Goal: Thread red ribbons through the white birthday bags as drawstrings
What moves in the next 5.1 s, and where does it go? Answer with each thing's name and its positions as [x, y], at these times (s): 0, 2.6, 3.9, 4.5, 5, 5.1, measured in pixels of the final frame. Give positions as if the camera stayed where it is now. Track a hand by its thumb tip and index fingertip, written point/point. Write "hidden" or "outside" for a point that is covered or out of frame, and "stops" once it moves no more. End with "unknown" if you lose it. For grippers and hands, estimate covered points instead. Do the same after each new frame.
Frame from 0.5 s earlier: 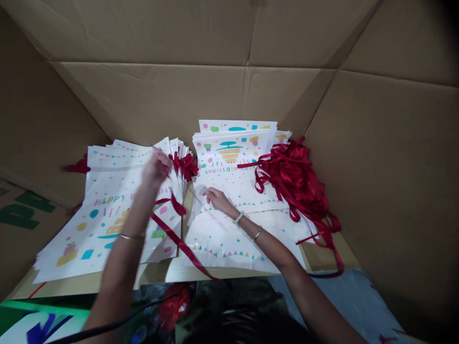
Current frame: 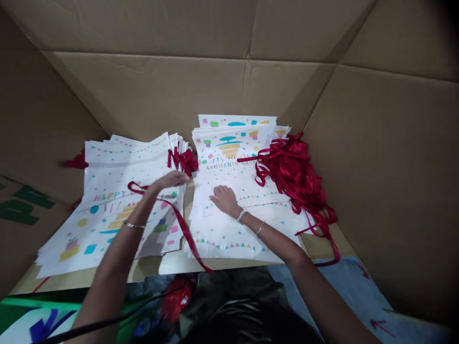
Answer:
thin metal threading rod: hidden [143, 218] [146, 223] [139, 227] [132, 218] [133, 216]

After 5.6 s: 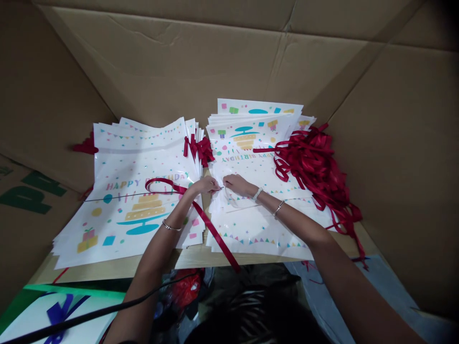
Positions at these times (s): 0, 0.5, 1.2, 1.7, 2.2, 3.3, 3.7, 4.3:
thin metal threading rod: [147, 195] [157, 188] [163, 190] [164, 190] [164, 190] [164, 188] [164, 189] [157, 187]

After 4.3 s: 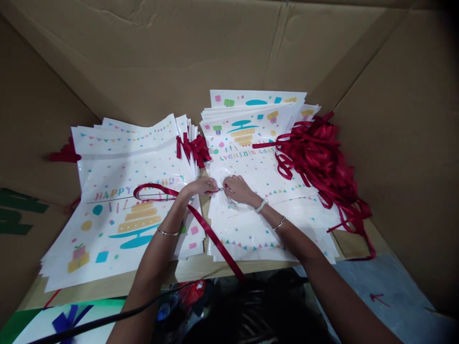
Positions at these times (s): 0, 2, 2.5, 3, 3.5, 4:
right hand: [225, 188]/[225, 189] [225, 186]/[224, 188] [222, 188]/[223, 184] [215, 188]/[216, 187] unknown

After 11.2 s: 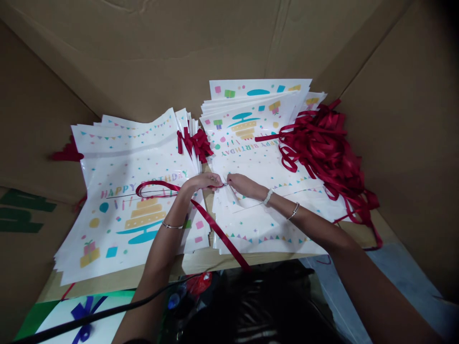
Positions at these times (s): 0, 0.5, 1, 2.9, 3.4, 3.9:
red satin ribbon: [194, 203] [195, 205] [199, 207] [167, 209] [162, 211] [171, 211]
thin metal threading rod: [161, 191] [152, 192] [163, 211] [101, 232] [105, 236] [144, 226]
left hand: [226, 188]/[219, 188] [225, 187]/[219, 187] [231, 185]/[220, 192] [135, 210]/[130, 214] [131, 212]/[124, 216] [167, 204]/[162, 199]

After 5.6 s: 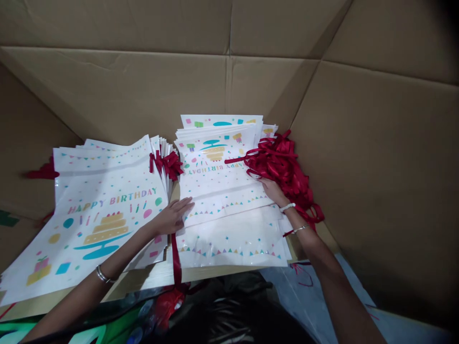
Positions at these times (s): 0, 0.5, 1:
red satin ribbon: [175, 252] [176, 245] [185, 232]
white birthday bag: [222, 182] [224, 178] [221, 172]
left hand: [180, 220]/[194, 205] [182, 202]/[186, 200] [178, 181]/[176, 183]
right hand: [251, 182]/[252, 178] [261, 185]/[260, 182] unknown

